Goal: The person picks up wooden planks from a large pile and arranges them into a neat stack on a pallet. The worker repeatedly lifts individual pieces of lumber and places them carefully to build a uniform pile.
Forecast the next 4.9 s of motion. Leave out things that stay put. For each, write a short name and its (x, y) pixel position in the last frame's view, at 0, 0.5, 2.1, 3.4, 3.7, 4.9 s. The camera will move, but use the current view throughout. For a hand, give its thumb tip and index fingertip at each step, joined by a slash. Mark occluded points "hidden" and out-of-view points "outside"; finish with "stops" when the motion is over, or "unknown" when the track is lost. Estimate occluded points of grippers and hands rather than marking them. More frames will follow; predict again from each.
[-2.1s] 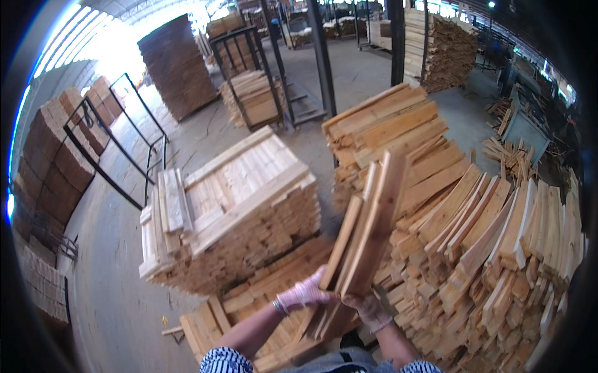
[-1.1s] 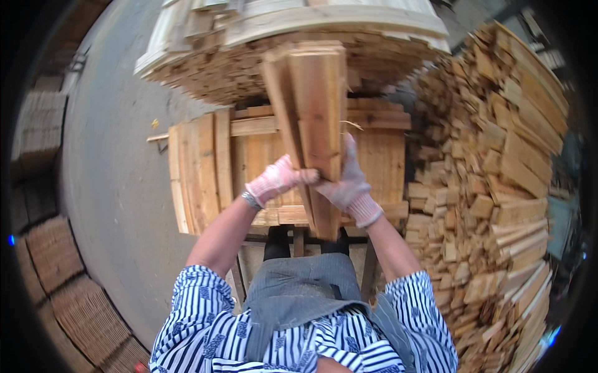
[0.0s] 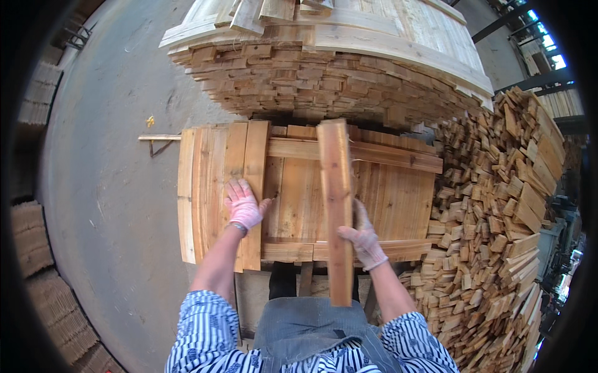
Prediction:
bundle of wooden planks: (337, 205) (268, 200) (318, 209) hidden hidden hidden
bundle of wooden planks: (555, 160) (555, 160) (555, 160) (559, 158) (564, 160) (562, 214)
left hand: (264, 200)/(238, 178) (248, 211)/(222, 186) (243, 202)/(223, 179) (518, 84)/(514, 90) (534, 101)/(528, 103) (542, 225)/(533, 184)
right hand: (338, 230)/(353, 198) (264, 210)/(286, 190) (335, 249)/(348, 230) (521, 168)/(533, 170) (540, 176)/(540, 177) (529, 223)/(519, 209)

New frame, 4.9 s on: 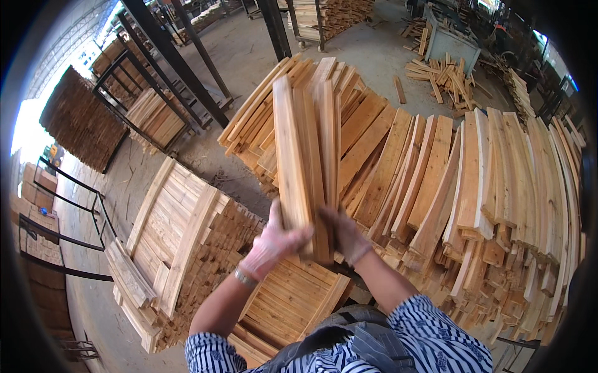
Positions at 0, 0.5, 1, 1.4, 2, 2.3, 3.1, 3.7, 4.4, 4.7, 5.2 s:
bundle of wooden planks: (306, 168) (312, 220) (235, 318) (248, 331) (238, 301) (266, 308) (290, 291) (266, 338) (268, 335) (261, 340) (267, 327)
left hand: (309, 218)/(280, 196) (318, 254)/(308, 241) (266, 342)/(245, 322) (249, 334)/(244, 322) (266, 329)/(260, 319) (279, 328)/(279, 319) (292, 330)/(272, 333) (273, 363)/(248, 364) unknown
right hand: (324, 208)/(315, 206) (332, 240)/(328, 232) (278, 328)/(272, 288) (263, 334)/(250, 310) (275, 326)/(258, 306) (287, 318)/(281, 302) (296, 304)/(292, 278) (263, 348)/(264, 328) (272, 326)/(270, 314) (258, 349)/(254, 329) (267, 334)/(257, 314)

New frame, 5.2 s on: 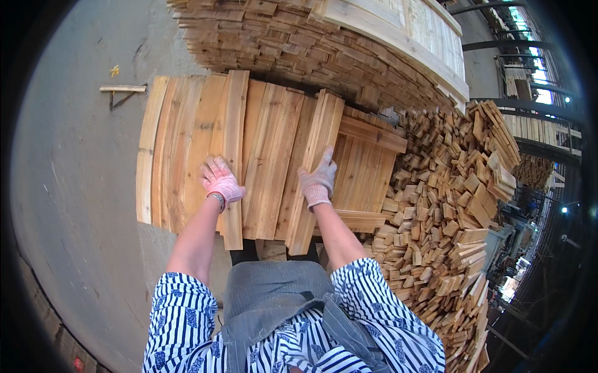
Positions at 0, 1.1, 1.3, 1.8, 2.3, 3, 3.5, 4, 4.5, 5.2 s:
bundle of wooden planks: (500, 178) (500, 178) (500, 178) (500, 178) (494, 174) (494, 184) (486, 186) (486, 197) (435, 222) (351, 177)
left hand: (242, 190)/(215, 158) (228, 177)/(210, 148) (240, 161)/(228, 144) (449, 174)/(446, 166) (483, 137)/(480, 129) (495, 178)/(494, 171) (491, 169)/(490, 155) (481, 205)/(481, 187) (444, 236)/(440, 225) (342, 231)/(354, 200)
right hand: (298, 170)/(328, 147) (317, 227)/(322, 211) (386, 237)/(383, 229) (505, 186)/(492, 197) (501, 174)/(489, 188) (500, 188)/(485, 197) (489, 190)/(479, 201) (487, 201)/(473, 204) (422, 238)/(416, 227) (339, 225)/(368, 201)

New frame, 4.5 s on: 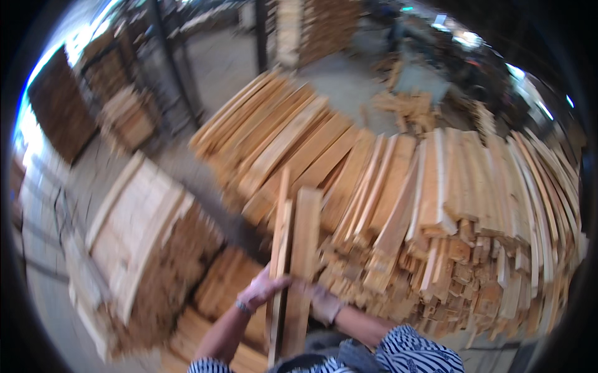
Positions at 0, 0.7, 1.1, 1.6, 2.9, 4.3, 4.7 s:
bundle of wooden planks: (294, 261) (202, 365) (180, 368) (223, 308) (233, 324) hidden hidden
left hand: (292, 279)/(292, 265) outside/(216, 364) outside/(203, 369) (233, 353)/(210, 362) (233, 354)/(219, 360) outside (226, 361)/(224, 353)
right hand: (297, 294)/(289, 290) outside/(222, 355) outside/(206, 353) (245, 323)/(243, 297) (233, 326)/(230, 303) (323, 361)/(325, 348) (343, 362)/(348, 344)

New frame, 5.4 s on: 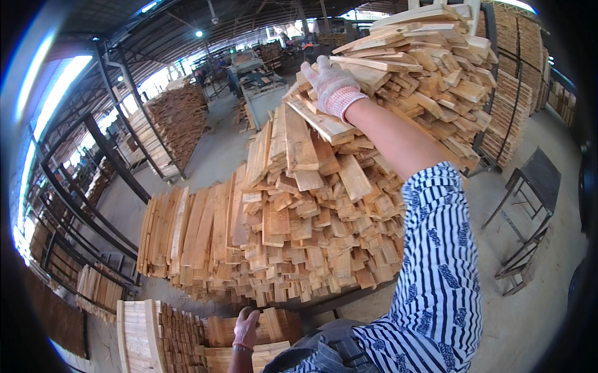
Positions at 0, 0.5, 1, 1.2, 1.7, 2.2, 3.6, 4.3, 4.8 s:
bundle of wooden planks: (322, 112) (324, 108) (299, 148) (294, 160) (258, 187) (262, 222) (168, 350) outside (266, 371)
left hand: (256, 313)/(254, 309) (265, 293)/(263, 285) (287, 127)/(268, 129) (275, 134)/(271, 138) (246, 137)/(261, 144) (246, 193)/(253, 188) outside/(193, 366) outside outside
right hand: (320, 100)/(311, 68) (325, 93)/(319, 85) (324, 195)/(301, 175) (339, 171)/(322, 129) (265, 168)/(267, 164) (271, 223)/(265, 190) outside/(179, 336) outside outside/(251, 365)

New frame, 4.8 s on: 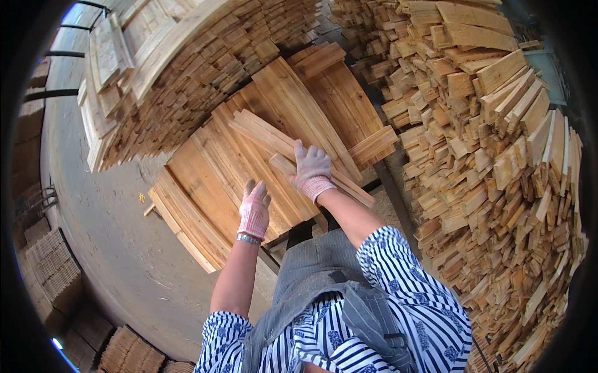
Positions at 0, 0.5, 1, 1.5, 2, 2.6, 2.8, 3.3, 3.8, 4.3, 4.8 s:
bundle of wooden planks: (294, 157) (318, 130) (330, 118) (347, 101) (363, 117) (330, 165) (322, 175) hidden hidden hidden hidden
single wooden plank: hidden hidden hidden hidden hidden hidden (574, 190) (574, 184) (571, 158) (557, 172) (433, 156)
left hand: (261, 182)/(256, 177) (268, 165)/(239, 165) (282, 157)/(239, 164) (282, 158)/(240, 163) (280, 158)/(238, 163) (278, 169)/(275, 144) (324, 179)/(332, 176) (265, 163)/(270, 172) (299, 157)/(302, 164) (435, 177)/(433, 170) (474, 202)/(467, 195)
right hand: (289, 180)/(299, 142) (331, 152)/(330, 124) (332, 124)/(342, 104) (351, 126)/(364, 86) (348, 115)/(365, 88) (316, 144)/(339, 126) (318, 159)/(335, 139) unknown

